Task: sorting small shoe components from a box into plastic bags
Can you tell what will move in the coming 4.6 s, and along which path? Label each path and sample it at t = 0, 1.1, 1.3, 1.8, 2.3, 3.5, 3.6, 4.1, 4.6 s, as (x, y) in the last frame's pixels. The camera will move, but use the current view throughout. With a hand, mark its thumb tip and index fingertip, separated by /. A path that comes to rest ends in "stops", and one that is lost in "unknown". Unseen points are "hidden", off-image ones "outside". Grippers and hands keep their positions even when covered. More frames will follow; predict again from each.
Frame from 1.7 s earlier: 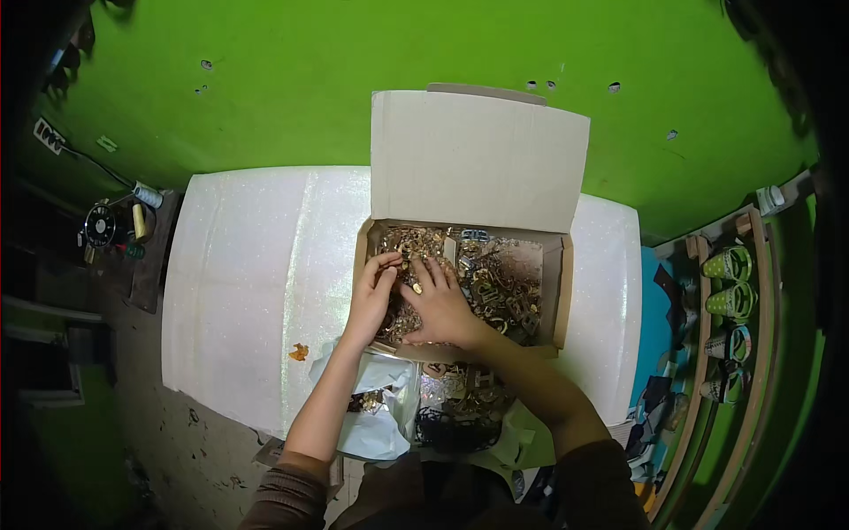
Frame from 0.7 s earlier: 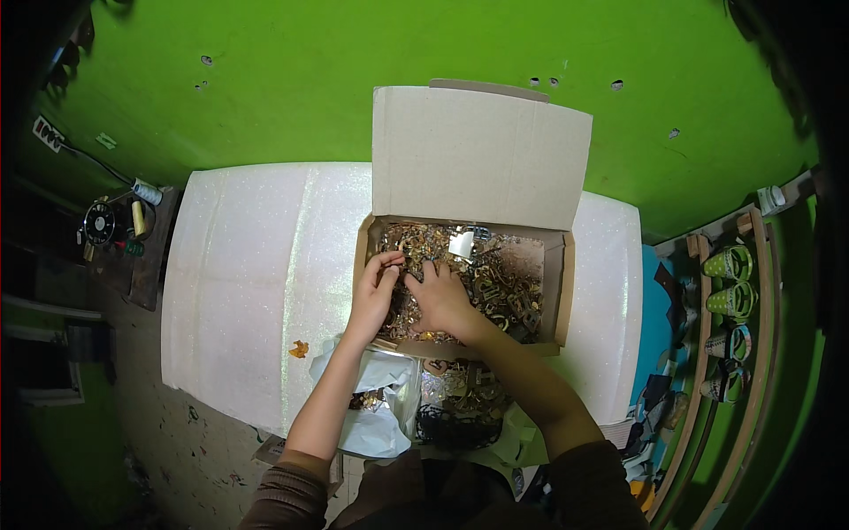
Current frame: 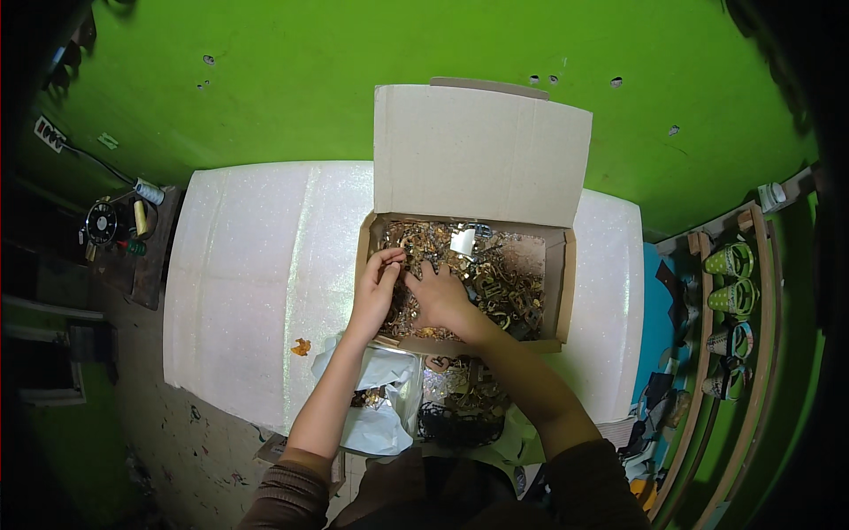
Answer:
handful of small gold metal shoe ornaments: hidden (427, 281) (438, 265) (423, 267) (411, 284) (387, 282) stops
left hand: (396, 264)/(401, 253) (397, 259)/(408, 254) (395, 260)/(407, 255) (413, 257)/(437, 254) (402, 262)/(414, 259) (378, 256)/(388, 254) stops
right hand: (420, 326)/(409, 277) (421, 296)/(423, 273) (432, 284)/(432, 270) (420, 286)/(415, 271) (447, 250)/(428, 246) (425, 323)/(421, 284) (424, 322)/(421, 284) (424, 316)/(420, 283) (428, 315)/(422, 282)

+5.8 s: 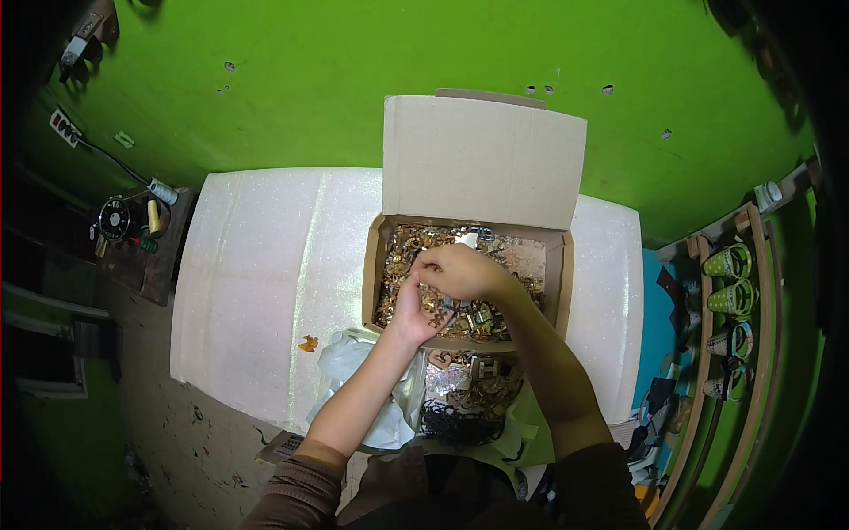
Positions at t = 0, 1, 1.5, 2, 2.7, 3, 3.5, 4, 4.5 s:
handful of small gold metal shoe ornaments: (430, 299) (401, 272) (388, 271) (388, 277) (392, 279) (393, 279) (388, 278) (390, 281) (423, 290)
left hand: (417, 263)/(442, 266) (391, 241)/(400, 236) (380, 240)/(387, 237) (380, 249)/(387, 243) (384, 249)/(391, 244) (385, 251)/(392, 246) (381, 250)/(388, 246) (383, 254)/(390, 249) (414, 262)/(430, 261)
right hand: (424, 277)/(419, 275) (441, 284)/(440, 263) (474, 281)/(465, 267) (430, 324)/(425, 286) (432, 317)/(425, 292) (431, 319)/(424, 293) (430, 319)/(430, 301) (442, 311)/(442, 300) (444, 286)/(440, 270)

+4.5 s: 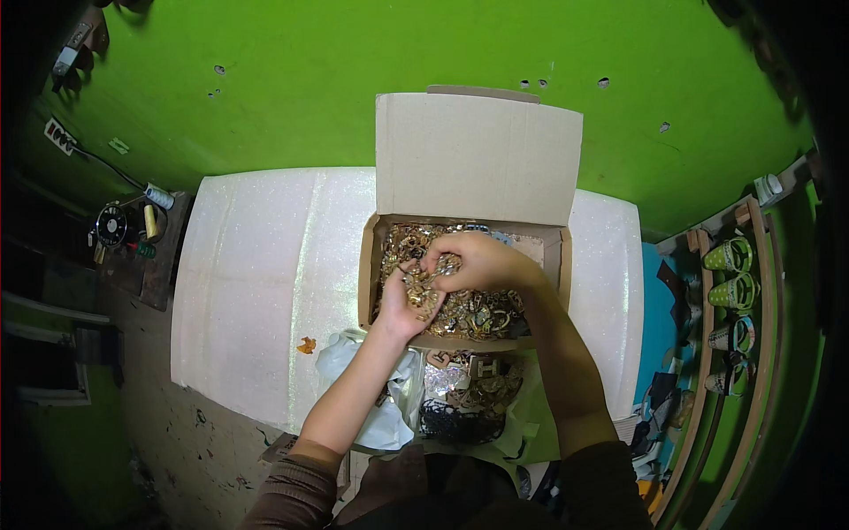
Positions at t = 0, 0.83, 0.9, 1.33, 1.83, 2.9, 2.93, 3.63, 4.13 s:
handful of small gold metal shoe ornaments: (421, 289) (433, 279) (435, 279) (452, 305) (434, 298) (446, 389) (446, 389) (404, 400) (363, 404)
dark metal chain ornament: hidden hidden hidden hidden hidden (477, 373) (477, 376) (423, 398) (358, 400)
large oval rose-gold buckle: hidden hidden hidden hidden hidden hidden hidden (404, 398) (364, 400)
left hand: (411, 261)/(427, 260) (422, 250)/(435, 246) (426, 248)/(440, 245) (446, 277)/(461, 277) (420, 258)/(441, 259) (439, 362)/(456, 360) (439, 363)/(455, 362) (398, 373)/(415, 373) (355, 380)/(369, 378)
right hand: (441, 285)/(437, 270) (492, 221)/(477, 217) (494, 237)/(477, 239) (462, 234)/(442, 243) (445, 278)/(437, 269) (477, 381)/(474, 367) (475, 383)/(472, 369) (420, 408)/(416, 394) (362, 407)/(362, 397)

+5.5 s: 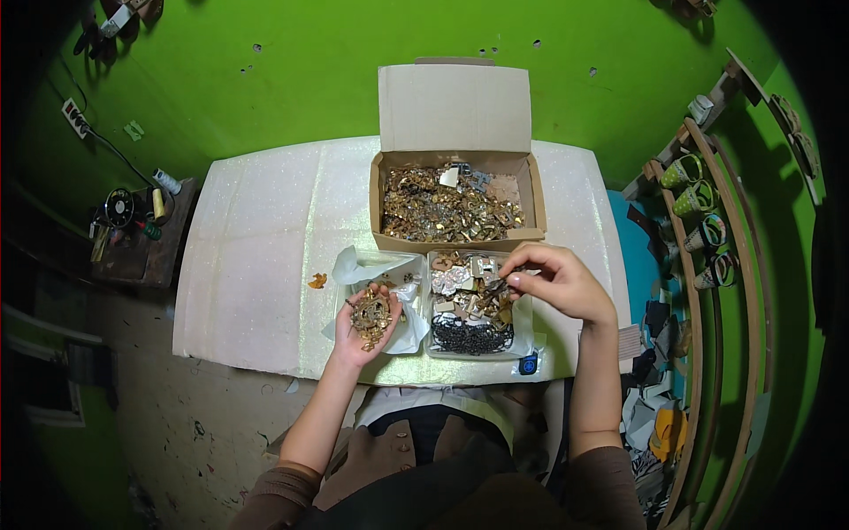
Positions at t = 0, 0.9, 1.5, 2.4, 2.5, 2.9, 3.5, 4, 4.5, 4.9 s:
handful of small gold metal shoe ornaments: (370, 317) (378, 305) (386, 312) (366, 313) (363, 313) (341, 318) (331, 315) (335, 315) stops
dark metal chain ornament: (500, 282) (495, 337) hidden hidden hidden hidden hidden hidden hidden hidden
small gold buckle: hidden hidden hidden (451, 268) (457, 279) (435, 304) (396, 288) hidden hidden hidden
large oval rose-gold buckle: (371, 313) (379, 302) (387, 308) (366, 310) (364, 309) (342, 313) (332, 311) (336, 311) stops
left hand: (364, 293)/(371, 288) (371, 283)/(379, 278) (379, 287)/(387, 284) (359, 291)/(365, 286) (356, 291)/(361, 286) (335, 294)/(339, 286) (325, 293)/(330, 287) (329, 292)/(336, 287) (334, 292)/(342, 289) (336, 294)/(343, 290)
right hand: (513, 277)/(505, 273) (499, 341)/(493, 337) (441, 267)/(444, 257) (465, 269)/(450, 268) (467, 279)/(448, 280) (424, 308)/(424, 305) (413, 290)/(400, 285) (406, 274)/(396, 269) (410, 281)/(411, 277) (396, 289)/(392, 286)

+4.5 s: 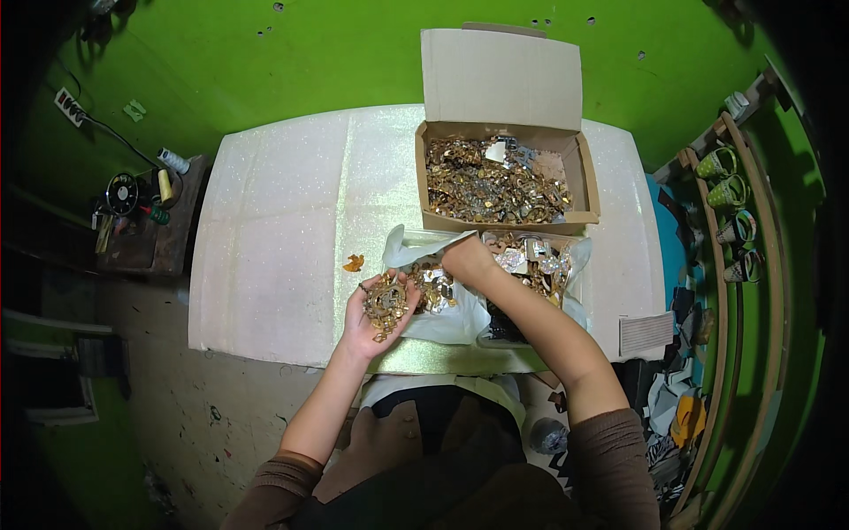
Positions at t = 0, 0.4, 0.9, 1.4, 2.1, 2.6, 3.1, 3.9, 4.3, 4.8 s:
handful of small gold metal shoe ornaments: (385, 305) (386, 305) (409, 306) (447, 311) (454, 307) (442, 306) (442, 311) (435, 302) (438, 301) (426, 298)
large oval rose-gold buckle: (386, 299) (387, 301) (409, 300) (447, 306) (448, 303) (448, 300) (458, 281) (547, 254) (504, 259) (480, 266)
left hand: (380, 277)/(390, 274) (382, 278)/(391, 274) (403, 275)/(412, 270) (436, 287)/(447, 280) (445, 283)/(460, 274) (433, 279)/(446, 270) (428, 281)/(439, 272) (425, 278)/(432, 271) (427, 275)/(434, 269) (413, 275)/(420, 267)
right hand: (453, 260)/(454, 256) (444, 271)/(439, 266) (565, 258)/(551, 254) (555, 299)/(546, 296) (465, 323)/(472, 297) (462, 294)/(469, 291) (473, 273)/(472, 281) (561, 254)/(560, 256) (520, 254)/(519, 257) (496, 258)/(495, 259)

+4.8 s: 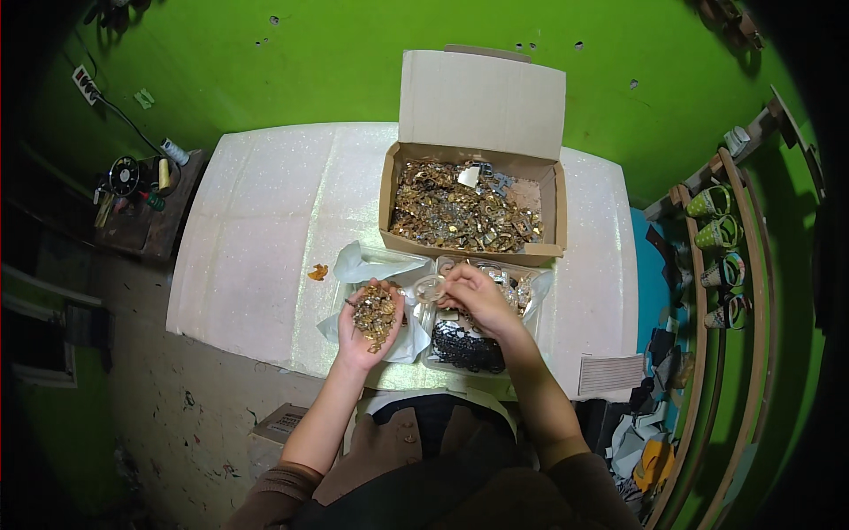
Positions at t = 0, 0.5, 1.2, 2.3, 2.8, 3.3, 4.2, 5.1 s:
handful of small gold metal shoe ornaments: (373, 314) (358, 317) (375, 316) (383, 312) (391, 313) stops
large oval rose-gold buckle: (428, 289) (401, 296) (447, 281) (454, 272) stops
left hand: (363, 291)/(370, 284) (349, 295)/(353, 286) (366, 292)/(373, 285) (375, 288)/(381, 281) (381, 288)/(390, 281) (381, 289)/(393, 280) (387, 289)/(394, 281) (390, 291)/(400, 285)
right hand: (445, 283)/(445, 284) (415, 295)/(416, 296) (457, 289)/(462, 288) (465, 276)/(466, 275) (431, 304)/(432, 295) (406, 343)/(402, 334) (478, 273)/(476, 272) (404, 336)/(406, 329)

